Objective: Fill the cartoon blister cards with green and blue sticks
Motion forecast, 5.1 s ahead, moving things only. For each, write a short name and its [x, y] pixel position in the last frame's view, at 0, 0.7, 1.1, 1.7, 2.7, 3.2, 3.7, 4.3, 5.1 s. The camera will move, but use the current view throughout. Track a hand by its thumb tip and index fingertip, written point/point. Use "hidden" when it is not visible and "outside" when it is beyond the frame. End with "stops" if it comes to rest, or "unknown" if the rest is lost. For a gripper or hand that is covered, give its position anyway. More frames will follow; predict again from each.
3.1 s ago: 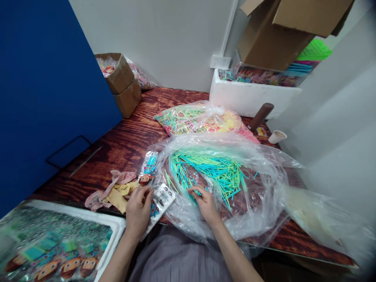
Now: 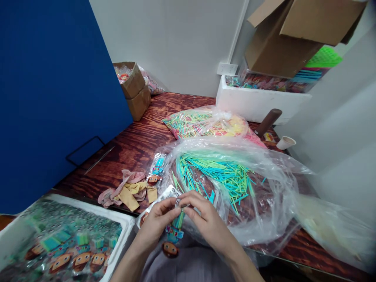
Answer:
cartoon monkey packet: [173, 237] [159, 167] [155, 170] stops
bunch of green and blue sticks: [179, 220] [160, 163] stops
bunch of green and blue sticks: hidden hidden hidden hidden [194, 175] [199, 180] [193, 180] [198, 191] [200, 176]
left hand: [182, 209]/[183, 207] [157, 156]/[157, 153] [147, 163]/[146, 160] [145, 177]/[146, 175] [173, 186]/[175, 184] [179, 189]/[181, 187] [194, 185]/[187, 165] [175, 194]/[178, 187] [163, 206]/[159, 195]
right hand: [183, 209]/[176, 211] [183, 168]/[186, 165] [183, 166]/[184, 164] [189, 161]/[188, 163] [190, 168]/[192, 168] [197, 179]/[195, 177] [190, 180]/[186, 181] [197, 193]/[192, 190] [198, 175]/[194, 177]

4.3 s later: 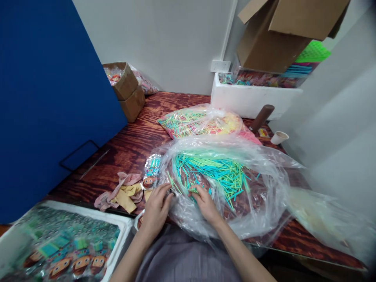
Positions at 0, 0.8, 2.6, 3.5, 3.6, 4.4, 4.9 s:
cartoon monkey packet: hidden [158, 206] [147, 210] [156, 206] [161, 209] [163, 213] [163, 212]
bunch of green and blue sticks: [193, 190] [195, 175] [203, 188] stops
left hand: [171, 194]/[174, 187] [159, 206]/[156, 196] [146, 195]/[147, 205] [159, 193]/[158, 206] [161, 194]/[160, 204] [165, 201]/[164, 202] [166, 199]/[167, 199]
right hand: [192, 192]/[188, 189] [193, 175]/[190, 176] [199, 187]/[196, 188] stops

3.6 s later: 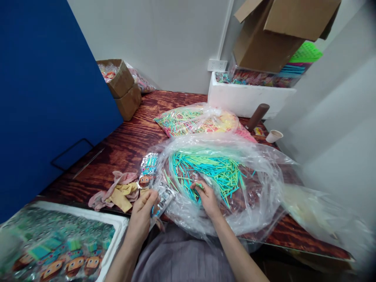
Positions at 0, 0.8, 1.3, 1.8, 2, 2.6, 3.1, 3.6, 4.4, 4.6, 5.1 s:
cartoon monkey packet: [157, 207] [159, 211] [158, 210] [169, 208] [170, 210] [177, 209] [177, 211] [176, 211] [173, 201] [174, 205] [176, 210]
bunch of green and blue sticks: [199, 187] [199, 188] [199, 188] [199, 188] [199, 188] [200, 186] [203, 179] [195, 180] [176, 190] [175, 194] [178, 199]
left hand: [157, 192]/[156, 202] [161, 199]/[160, 200] [161, 197]/[163, 197] [173, 194]/[172, 199] [172, 195]/[172, 201] [178, 197]/[181, 196] [178, 200]/[182, 200] [177, 199]/[182, 198] [182, 199]/[184, 200] [181, 201]/[183, 199] [182, 208]/[185, 209]
right hand: [195, 185]/[191, 187] [195, 186]/[191, 188] [195, 186]/[191, 187] [195, 186]/[191, 187] [195, 186]/[192, 188] [198, 182]/[191, 180] [198, 176]/[194, 176] [193, 175]/[190, 176] [197, 172]/[192, 168] [196, 186]/[190, 184] [201, 173]/[198, 166]

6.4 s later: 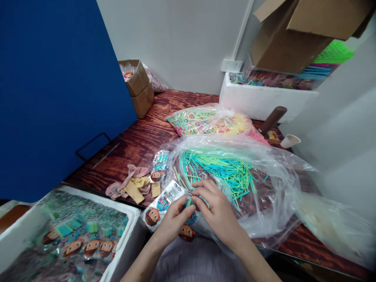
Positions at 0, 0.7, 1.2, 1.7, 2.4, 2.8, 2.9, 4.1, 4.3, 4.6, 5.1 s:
cartoon monkey packet: [188, 221] [159, 162] [157, 167] [157, 167] [153, 164] [153, 166] [154, 166] [165, 166] [165, 166] [163, 163] [158, 166]
bunch of green and blue sticks: [189, 204] [160, 158] [157, 160] [157, 160] [152, 160] [152, 159] [153, 159] [164, 158] [164, 157] [162, 158] [159, 159]
left hand: [196, 207]/[199, 207] [163, 159]/[159, 151] [196, 210]/[202, 205] [201, 220]/[208, 218] [154, 161]/[148, 162] [156, 162]/[150, 162] [155, 163]/[151, 163] [166, 160]/[164, 159] [166, 160]/[163, 157] [162, 162]/[160, 155] [163, 172]/[162, 168]
right hand: [194, 197]/[189, 199] [212, 192]/[208, 194] [216, 194]/[211, 196] [215, 199]/[208, 195] [215, 192]/[213, 195] [207, 195]/[209, 188] [206, 197]/[209, 189] [206, 185]/[205, 187] [206, 180]/[205, 181] [197, 183]/[201, 180] [202, 186]/[199, 182]

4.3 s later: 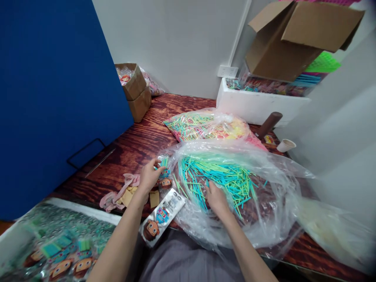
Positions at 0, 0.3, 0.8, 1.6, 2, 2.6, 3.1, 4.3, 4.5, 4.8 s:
cartoon monkey packet: [164, 173] [162, 170] [157, 174] stops
bunch of mostly blue sticks: hidden hidden [199, 186] [203, 194] [215, 194] [212, 202] stops
left hand: [165, 167]/[162, 163] [161, 169]/[159, 162] [162, 180]/[162, 176] [203, 197]/[199, 177] [197, 198]/[198, 185] [152, 197]/[147, 188] [129, 190]/[132, 184] [171, 204]/[165, 197] [166, 199]/[163, 201] [165, 197]/[164, 200]
right hand: [207, 187]/[206, 188] [198, 191]/[201, 187] [203, 193]/[199, 189] [202, 199]/[199, 197] [211, 197]/[206, 196] [209, 201]/[206, 203] stops

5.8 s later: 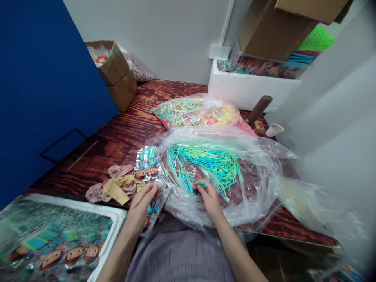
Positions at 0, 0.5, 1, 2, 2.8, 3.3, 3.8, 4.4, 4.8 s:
cartoon monkey packet: [152, 207] [152, 206] [164, 208] [168, 207] [159, 228] [135, 179] [149, 161] stops
bunch of mostly blue sticks: [201, 185] [190, 180] [196, 172] [175, 188] [158, 231] [137, 173] [149, 154] [146, 154] [145, 155]
left hand: [156, 187]/[159, 190] [159, 191]/[160, 193] [171, 194]/[174, 197] [172, 193]/[174, 190] [159, 219]/[161, 211] [138, 163]/[138, 164] [144, 151]/[142, 147] [150, 164]/[152, 161] [144, 169]/[145, 166]
right hand: [198, 184]/[195, 184] [197, 181]/[190, 179] [194, 169]/[195, 165] [182, 185]/[180, 174] [164, 225]/[153, 221] [200, 157]/[196, 159] [213, 148]/[210, 150] [204, 154]/[202, 153] [213, 153]/[210, 155]

